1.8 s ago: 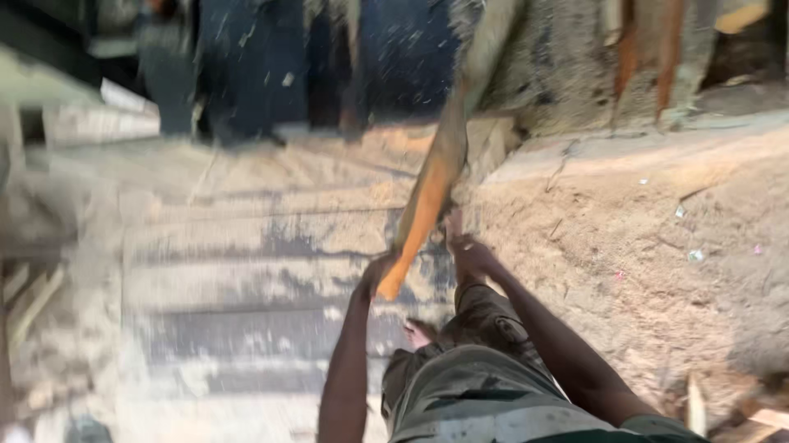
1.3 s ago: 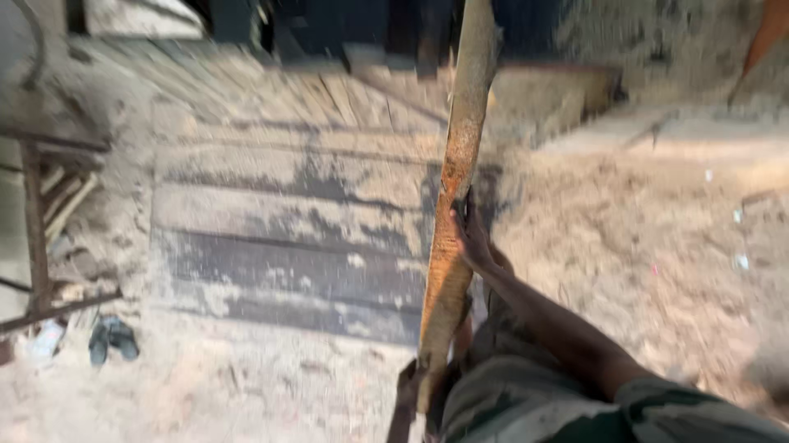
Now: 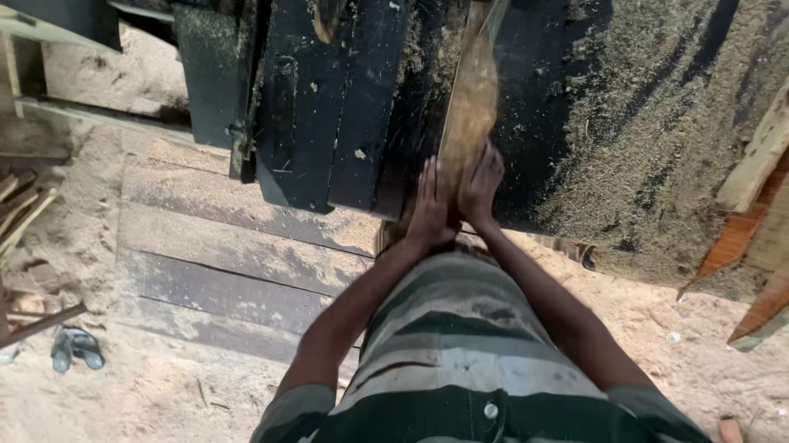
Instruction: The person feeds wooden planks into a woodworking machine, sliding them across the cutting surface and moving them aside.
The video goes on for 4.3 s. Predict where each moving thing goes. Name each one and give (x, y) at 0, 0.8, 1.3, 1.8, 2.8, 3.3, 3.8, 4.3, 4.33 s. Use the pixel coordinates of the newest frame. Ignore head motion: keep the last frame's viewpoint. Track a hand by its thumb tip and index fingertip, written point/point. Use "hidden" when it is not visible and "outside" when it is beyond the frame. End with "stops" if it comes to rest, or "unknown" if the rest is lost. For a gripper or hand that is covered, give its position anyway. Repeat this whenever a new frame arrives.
tan bark-edged plank: (473, 86) outside (546, 147) stops
reddish-orange plank: (768, 168) (768, 168) (628, 159) (476, 262) (399, 227) (419, 185) (431, 136) (428, 119) (429, 112)
left hand: (463, 223)/(436, 168) (445, 146)/(414, 128) (500, 242)/(498, 236) (374, 426)/(377, 419) (366, 351)/(375, 372) (381, 296)/(380, 278) (397, 236)/(403, 265) (418, 191)/(391, 161) (420, 185)/(392, 153)
right hand: (470, 164)/(489, 146) (735, 243)/(778, 255) (553, 262)/(565, 253) (443, 293)/(470, 277) (385, 190)/(426, 166) (406, 123)/(448, 111) (398, 180)/(435, 159) (444, 122)/(456, 91) (464, 125)/(483, 97)

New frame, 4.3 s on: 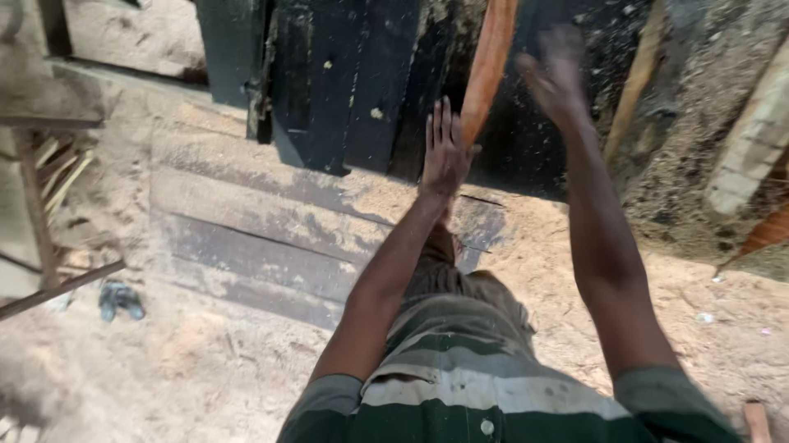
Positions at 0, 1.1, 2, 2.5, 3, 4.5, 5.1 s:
tan bark-edged plank: (636, 80) (439, 205) (462, 106) (496, 44) (517, 2) outside outside
pale peach plank with dark edge: hidden hidden hidden (719, 63) (719, 63) (719, 63) (622, 46)
left hand: (479, 145)/(451, 109) (398, 342)/(403, 330) (431, 236)/(428, 216) (463, 200)/(442, 162) (487, 128)/(462, 82) (466, 252)/(453, 237) (510, 219)/(500, 208)
right hand: (532, 76)/(554, 44) (411, 241)/(445, 207) (442, 88)/(492, 51) (449, 146)/(491, 127) (469, 60)/(523, 38) (688, 79)/(774, 42) (539, 147)/(594, 120)

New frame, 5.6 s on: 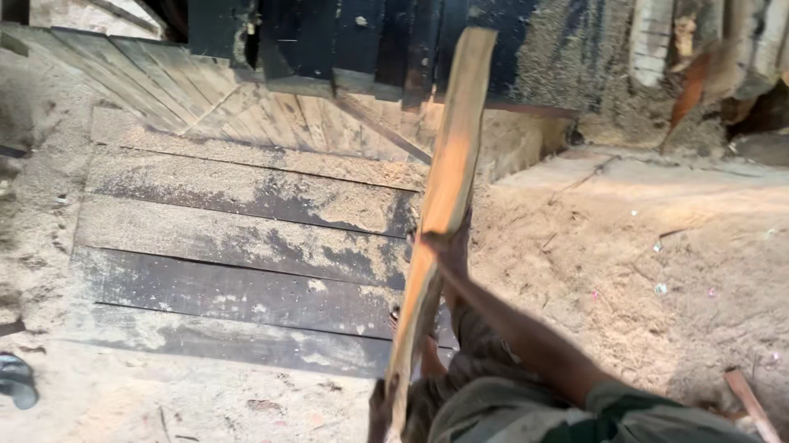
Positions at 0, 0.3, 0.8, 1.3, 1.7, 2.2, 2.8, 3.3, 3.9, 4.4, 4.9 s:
pale peach plank with dark edge: (444, 203) (437, 188) (434, 131) (454, 87) (459, 27) (453, 39) (458, 17) (441, 26) stops
whitish rough plank: (652, 37) (652, 37) (652, 37) (652, 37) (652, 37) (652, 37) (652, 37) (666, 79) (576, 70) (489, 152) (430, 207)
left hand: (401, 349)/(401, 357) (398, 350)/(399, 359) (403, 297)/(388, 293) (439, 234)/(409, 195) (454, 135)/(421, 96) (434, 169)/(424, 114) (439, 107)/(436, 62) (448, 139)/(445, 122) (500, 182)/(481, 178) (451, 313)/(443, 298) (398, 356)/(402, 358)
right hand: (424, 224)/(471, 197) (416, 180)/(464, 155) (412, 115)/(465, 87) (416, 142)/(469, 105) (425, 79)/(473, 49) (443, 113)/(455, 97) (460, 50)/(467, 38) (621, 140)/(672, 138) (498, 180)/(491, 182) (457, 215)/(490, 194) (399, 258)/(430, 227)

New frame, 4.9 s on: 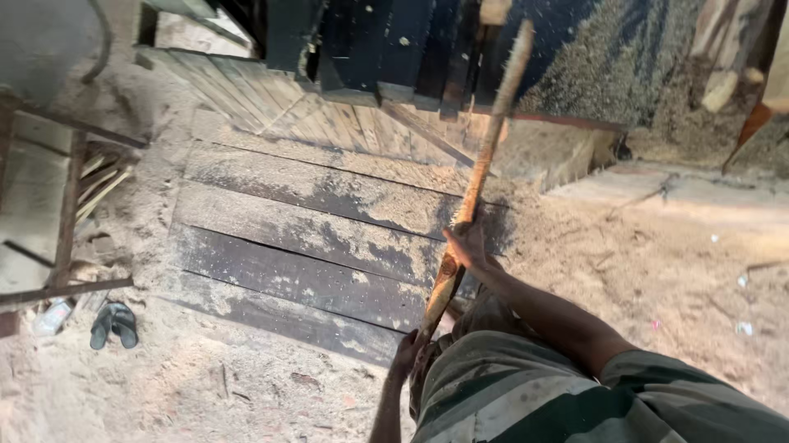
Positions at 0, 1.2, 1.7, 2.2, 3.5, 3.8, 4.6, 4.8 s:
pale peach plank with dark edge: (494, 12) (494, 12) (494, 12) (494, 12) (512, 139) (484, 173) (487, 109) (503, 93)
whitish rough plank: (478, 178) (491, 93) (505, 80) (525, 39) hidden hidden hidden hidden
left hand: (432, 327)/(436, 332) (454, 229)/(452, 238) (478, 226)/(454, 196) (493, 174)/(479, 146) (447, 261)/(449, 268) (433, 335)/(439, 334) (438, 268)/(435, 265) (457, 240)/(444, 227)
right hand: (442, 230)/(476, 203) (471, 85)/(505, 76) (466, 138)/(505, 115) (490, 92)/(530, 76) (452, 266)/(458, 250) (461, 191)/(507, 176) (470, 104)/(517, 90) (487, 99)/(529, 69)

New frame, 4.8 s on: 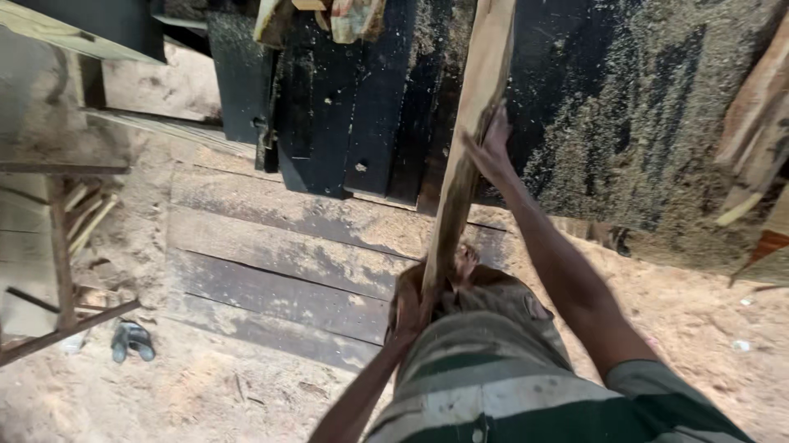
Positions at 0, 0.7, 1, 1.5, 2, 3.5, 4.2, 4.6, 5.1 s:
pale peach plank with dark edge: (475, 123) (472, 54) (489, 26) outside outside hidden hidden hidden hidden
broad thin plank with bark: hidden outside outside outside (556, 167) (497, 98) (513, 50) (516, 43) (525, 26)
left hand: (435, 285)/(422, 266) (487, 120)/(467, 84) (506, 82)/(478, 41) (487, 77)/(456, 51) (479, 280)/(467, 267) (465, 228)/(450, 194) (473, 218)/(446, 176) (466, 234)/(443, 196) (480, 201)/(459, 161)
right hand: (457, 135)/(500, 99) (461, 76)/(497, 45) (603, 109)/(652, 89) outside (485, 269)/(496, 251) (462, 84)/(497, 75) (444, 164)/(476, 131) (438, 184)/(468, 154) (445, 153)/(474, 128)

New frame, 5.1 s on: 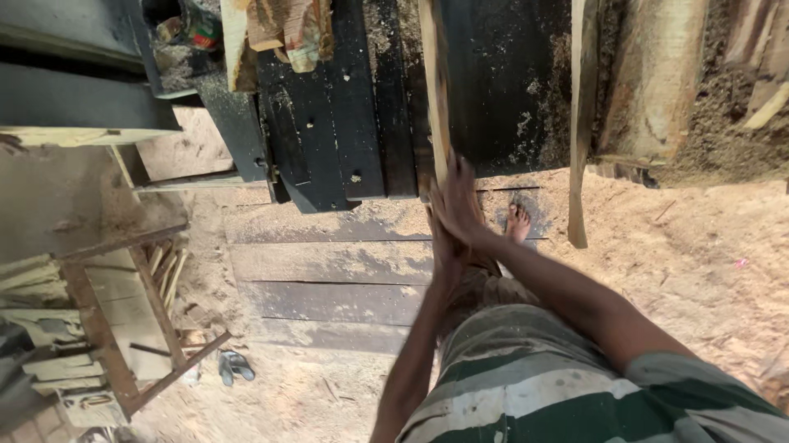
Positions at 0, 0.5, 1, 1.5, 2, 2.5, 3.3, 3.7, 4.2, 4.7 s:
broad thin plank with bark: (435, 98) (434, 130) (427, 117) (424, 100) (433, 125) (445, 133) (493, 173) (497, 178) (548, 163) (558, 92)
left hand: (475, 225)/(440, 197) (471, 283)/(432, 253) (461, 253)/(430, 223) (461, 233)/(422, 213) (461, 267)/(428, 239) (480, 272)/(446, 237) (457, 188)/(461, 199) (510, 211)/(513, 216) (538, 206)/(540, 202) (408, 219)/(410, 213)
right hand: (431, 182)/(452, 151) (431, 235)/(452, 204) (426, 202)/(447, 173) (421, 183)/(437, 155) (430, 218)/(448, 188) (444, 211)/(460, 175) (508, 286)/(522, 242) (525, 312)/(533, 272) (539, 299)/(561, 271) (539, 153)/(606, 157)

